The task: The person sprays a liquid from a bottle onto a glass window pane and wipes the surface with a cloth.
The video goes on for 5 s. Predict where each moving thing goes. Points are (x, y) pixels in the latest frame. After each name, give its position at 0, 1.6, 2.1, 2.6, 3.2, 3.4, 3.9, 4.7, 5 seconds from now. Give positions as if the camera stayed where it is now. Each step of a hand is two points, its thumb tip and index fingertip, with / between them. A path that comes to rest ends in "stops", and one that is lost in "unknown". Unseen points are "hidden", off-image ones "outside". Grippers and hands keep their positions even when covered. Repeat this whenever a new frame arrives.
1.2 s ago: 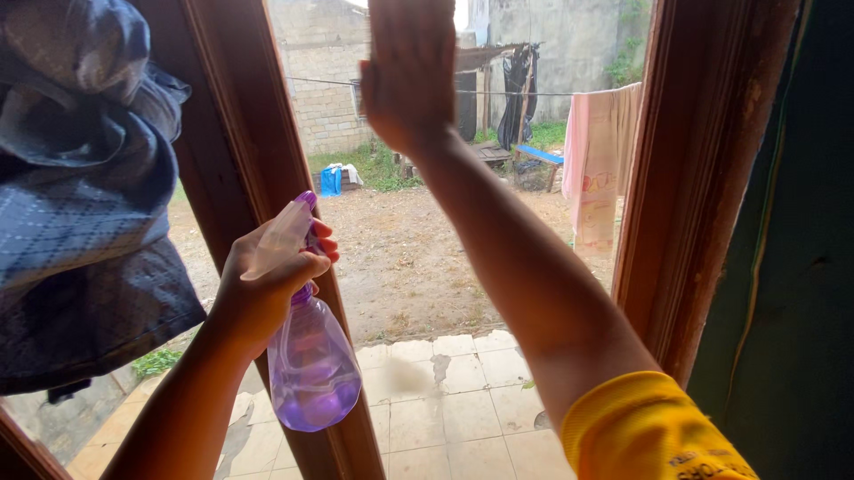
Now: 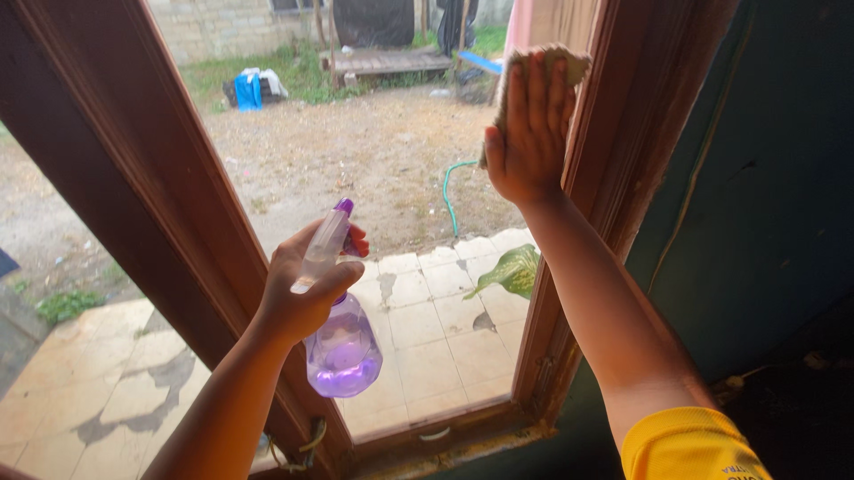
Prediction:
purple spray bottle: (339, 327) (335, 411) (310, 415) (294, 425) (368, 395) (394, 399) (392, 416) (365, 443) (353, 442)
grey-green cleaning cloth: (540, 93) (499, 87) (370, 266) (445, 219) (527, 168) (542, 167) (499, 298) (396, 338) (392, 191)
left hand: (355, 268)/(359, 241) (346, 370)/(342, 343) (317, 373)/(315, 345) (305, 387)/(303, 362) (381, 359)/(382, 333) (408, 362)/(408, 340) (398, 384)/(395, 369) (369, 415)/(362, 396) (355, 413)/(349, 394)
right hand: (491, 125)/(517, 67) (470, 117)/(459, 84) (373, 290)/(339, 273) unknown

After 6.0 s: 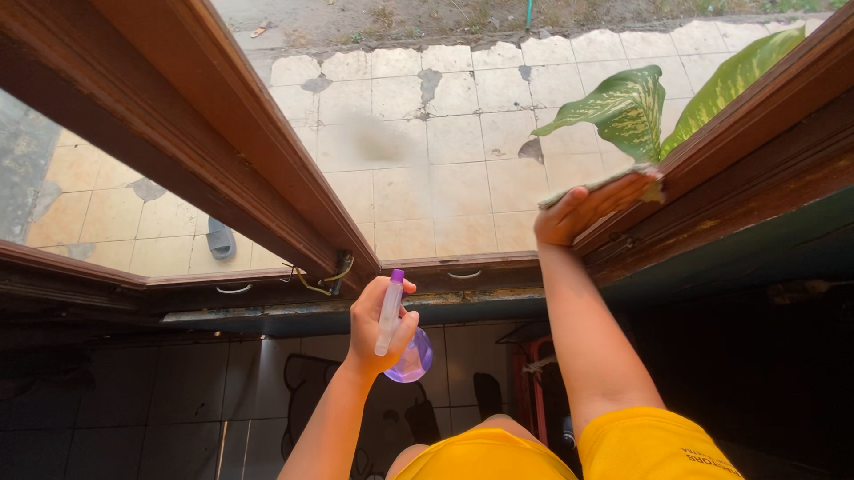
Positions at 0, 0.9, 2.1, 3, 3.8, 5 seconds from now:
purple spray bottle: (404, 341) (359, 378) (413, 348) (372, 371) (357, 391) (357, 378)
grey-green cleaning cloth: (603, 187) (445, 247) (538, 191) (397, 163) (466, 238) (464, 238)
left hand: (414, 314)/(409, 293) (361, 354)/(357, 333) (419, 322)/(414, 302) (373, 344)/(363, 326) (359, 368)/(352, 346) (359, 357)/(353, 334)
right hand: (577, 188)/(634, 168) (472, 249)/(452, 242) (495, 212)/(524, 181) (400, 185)/(366, 162) (463, 249)/(443, 235) (492, 239)/(451, 243)

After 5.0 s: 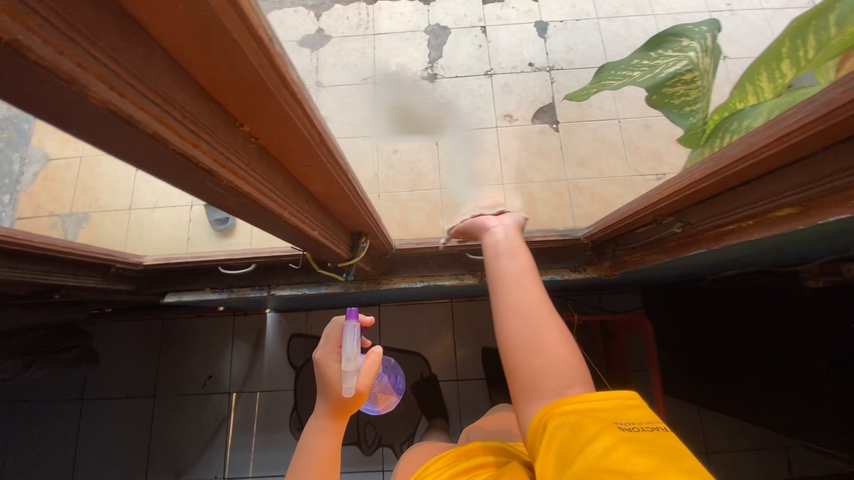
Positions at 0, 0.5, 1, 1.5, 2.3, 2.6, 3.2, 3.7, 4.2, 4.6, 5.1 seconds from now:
purple spray bottle: (375, 372) (407, 354) (397, 358) (411, 351) (410, 354) (408, 361) (466, 353) (505, 339) (491, 335) (460, 333) (437, 351)
grey-green cleaning cloth: (483, 217) (597, 182) (461, 214) (672, 72) outside (403, 167) (776, 50) (624, 185) outside (594, 167) (622, 109)
left hand: (376, 349)/(369, 325) (411, 331)/(405, 308) (400, 335)/(393, 310) (414, 326)/(407, 301) (411, 327)/(401, 302) (409, 334)/(399, 308) (471, 324)/(467, 294) (522, 299)/(521, 266) (508, 286)/(502, 248) (475, 287)/(467, 251) (461, 302)/(453, 264)
right hand: (514, 219)/(468, 222) (604, 173)/(645, 177) (435, 221)/(442, 208) (577, 127)/(658, 69) (434, 56)/outside (401, 197)/(365, 175) (652, 97)/(756, 9) (556, 205)/(622, 168) outside (533, 199)/(540, 154) outside

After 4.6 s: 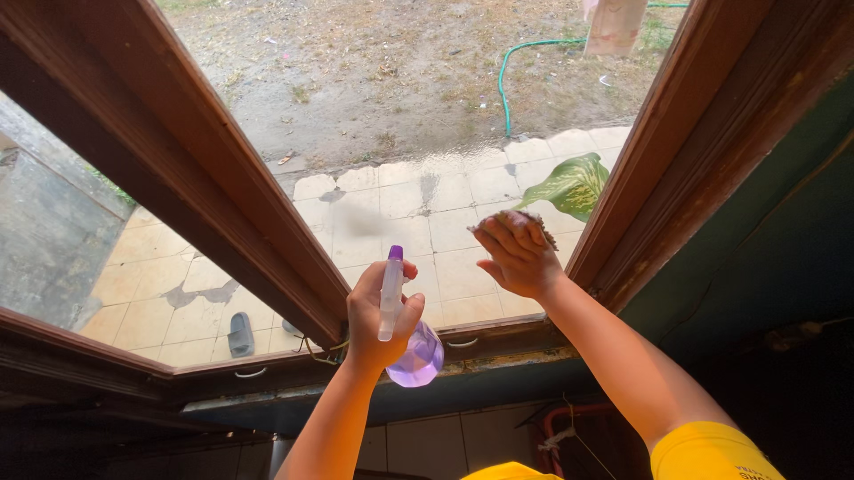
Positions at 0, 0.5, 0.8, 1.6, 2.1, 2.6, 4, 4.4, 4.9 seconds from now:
purple spray bottle: (411, 336) (393, 346) (397, 337) (357, 345) (339, 353) (349, 342) (341, 288) (309, 288) (289, 277)
grey-green cleaning cloth: (515, 229) (506, 184) (497, 143) (410, 106) (389, 156) (369, 174) (495, 157) outside (378, 188)
left hand: (419, 300)/(412, 276) (407, 308)/(400, 283) (408, 299)/(402, 273) (363, 308)/(357, 285) (348, 315)/(339, 292) (359, 305)/(353, 280) (345, 239)/(342, 208) (312, 237)/(311, 206) (296, 225)/(295, 192)
right hand: (478, 257)/(475, 224) (497, 33)/outside (447, 187)/(439, 133) (370, 169)/(352, 109) (369, 202)/(327, 169) (349, 212)/(311, 179) (449, 191)/(447, 149) outside (350, 222)/(318, 189)

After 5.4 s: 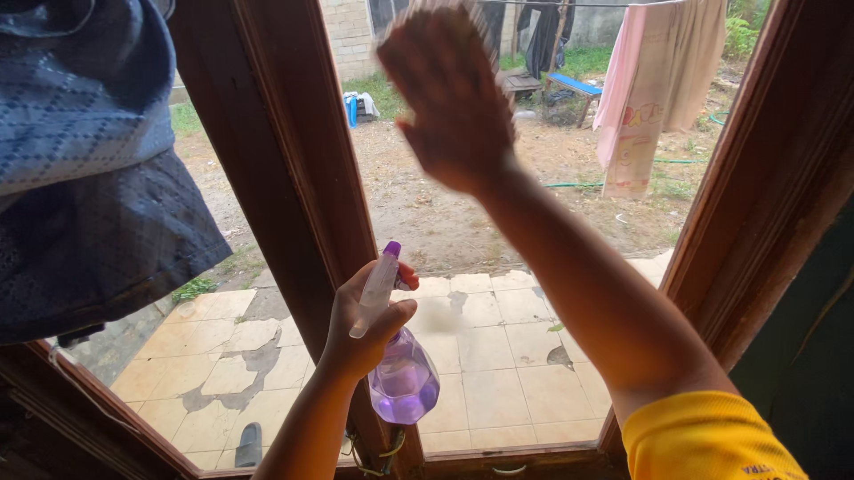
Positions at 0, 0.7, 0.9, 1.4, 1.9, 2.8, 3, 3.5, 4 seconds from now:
purple spray bottle: (400, 356) (472, 353) (481, 354) (502, 398) outside outside outside outside (511, 356)
grey-green cleaning cloth: (440, 56) (668, 37) (648, 119) (565, 343) (540, 419) (539, 455) (534, 460) (531, 435) (685, 191)
left hand: (410, 304)/(411, 276) (483, 304)/(481, 274) (492, 310)/(487, 282) (513, 358)/(507, 332) (514, 466)/(510, 432) outside/(499, 451) outside/(504, 465) outside (532, 311)/(533, 286)
right hand: (397, 119)/(387, 50) (639, 44)/outside (616, 144)/(607, 117) (552, 357)/(530, 348) (562, 386)/(533, 380) (579, 420)/(526, 440) (547, 455)/(533, 457) (541, 431)/(530, 432) (697, 191)/(693, 179)

